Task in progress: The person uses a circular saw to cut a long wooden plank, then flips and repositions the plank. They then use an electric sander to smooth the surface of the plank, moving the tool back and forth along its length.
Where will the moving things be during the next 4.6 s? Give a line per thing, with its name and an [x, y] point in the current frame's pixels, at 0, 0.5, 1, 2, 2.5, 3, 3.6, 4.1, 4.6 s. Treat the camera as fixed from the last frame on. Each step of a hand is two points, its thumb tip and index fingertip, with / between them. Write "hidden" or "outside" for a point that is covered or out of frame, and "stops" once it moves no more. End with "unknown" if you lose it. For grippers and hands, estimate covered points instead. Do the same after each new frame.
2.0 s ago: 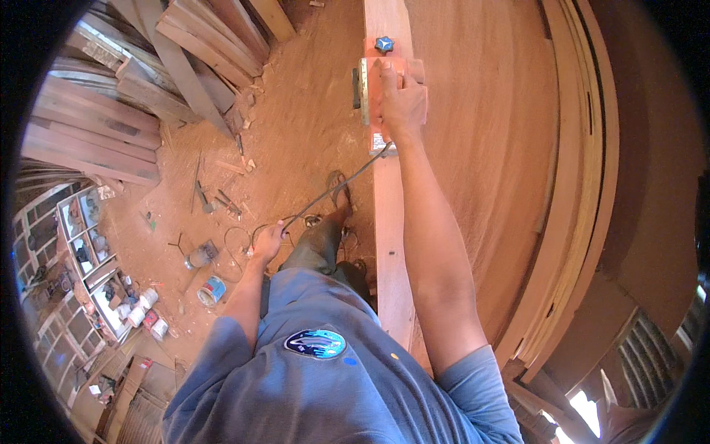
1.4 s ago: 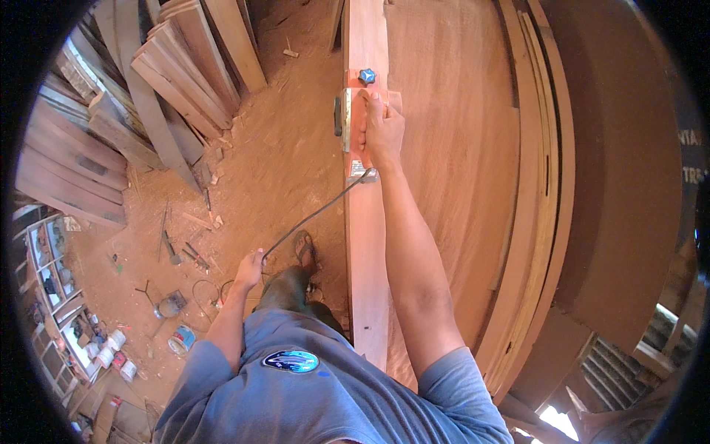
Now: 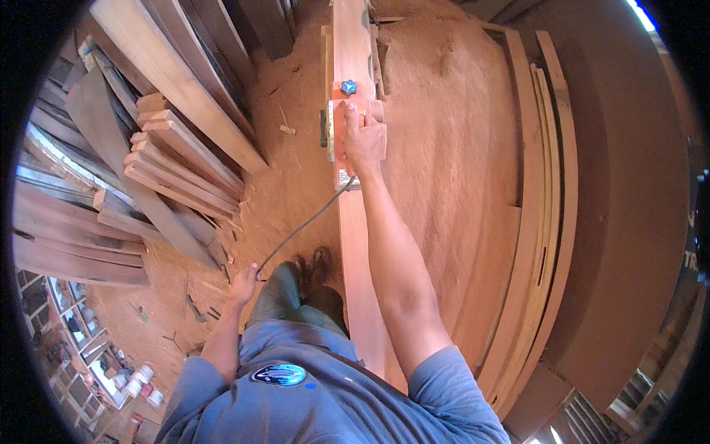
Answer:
orange electric hand planer: [353, 131] [353, 71] [346, 22] [409, 162] outside [295, 410] outside outside outside
black power cord: [300, 230] [297, 186] [293, 138] [295, 215] [285, 370] [323, 351] [325, 391] [334, 440] outside
left hand: [253, 264]/[256, 280] [251, 216]/[253, 236] [251, 163]/[252, 184] [263, 176]/[250, 195] [325, 298]/[306, 287] [377, 306]/[370, 294] [384, 366]/[380, 356] [366, 426]/[362, 418] outside/[353, 442]
right hand: [349, 104]/[356, 117] [349, 45]/[355, 56] [344, 1]/[349, 16] [425, 167]/[430, 162] outside [286, 421]/[285, 416] outside outside outside

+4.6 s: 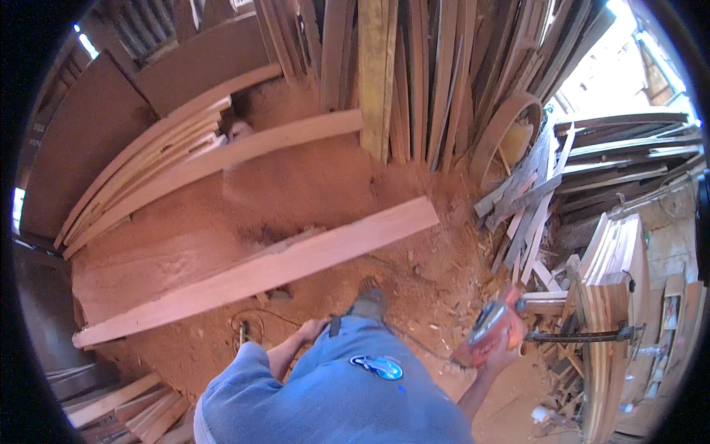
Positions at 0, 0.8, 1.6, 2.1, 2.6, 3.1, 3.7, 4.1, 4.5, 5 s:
orange electric hand planer: [494, 330] [440, 201] [441, 201] [405, 211] [364, 223] [318, 238] [269, 257] [235, 271] [206, 284] [177, 292]
black power cord: [388, 326] [436, 304] [457, 278] [443, 277] [420, 286] [389, 290] [354, 294] [319, 302] [295, 311] [265, 322]
left hand: [331, 323]/[328, 328] [420, 322]/[425, 330] [442, 309]/[450, 313] [431, 324]/[442, 325] [417, 335]/[428, 336] [396, 338]/[410, 337] [373, 342]/[388, 340] [343, 354]/[360, 352] [319, 365]/[335, 363] [289, 371]/[305, 369]
right hand: [509, 332]/[510, 330] [451, 202]/[452, 206] [453, 199]/[447, 201] [415, 211]/[406, 213] [369, 227]/[363, 226] [316, 244]/[313, 241] [261, 263]/[271, 257] [223, 277]/[236, 267] [194, 287]/[211, 279] [164, 295]/[177, 288]

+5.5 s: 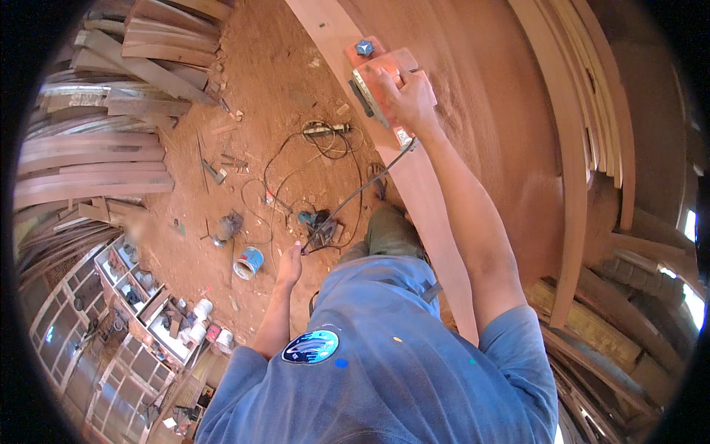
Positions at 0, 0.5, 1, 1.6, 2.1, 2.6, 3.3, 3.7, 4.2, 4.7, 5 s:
orange electric hand planer: [387, 89] [342, 20] outside outside outside outside hidden hidden hidden hidden outside
black power cord: [355, 194] [324, 141] [302, 102] [270, 57] [250, 24] [235, 4] outside outside outside outside outside
left hand: [296, 242]/[304, 254] [261, 200]/[273, 212] [242, 141]/[249, 156] [210, 75]/[215, 94] [200, 42]/[202, 60] [188, 21]/[189, 36] outside/[183, 4] outside outside outside outside
right hand: [377, 73]/[391, 86] outside/[344, 9] outside outside outside unknown

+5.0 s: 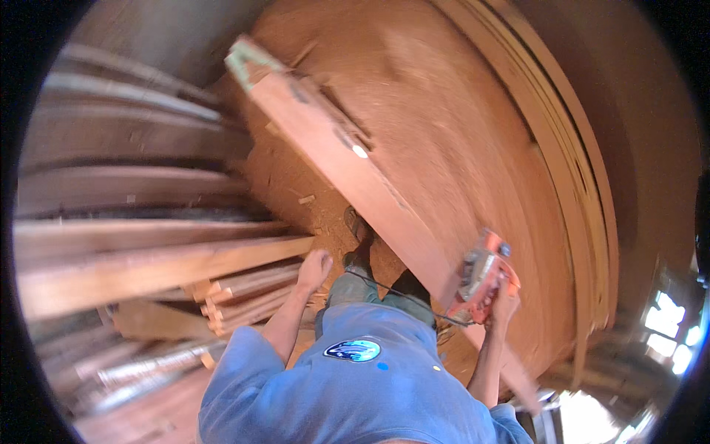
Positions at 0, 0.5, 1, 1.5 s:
orange electric hand planer: [483, 280] [470, 385] [411, 364] [398, 358]
black power cord: [394, 292] [428, 343] [426, 321] [428, 326]
left hand: [331, 261]/[327, 255] [430, 229]/[433, 215] [434, 260]/[446, 246] [492, 305]/[503, 302]
right hand: [499, 275]/[498, 268] [477, 393]/[472, 394] [412, 376]/[411, 374] [395, 371]/[394, 368]

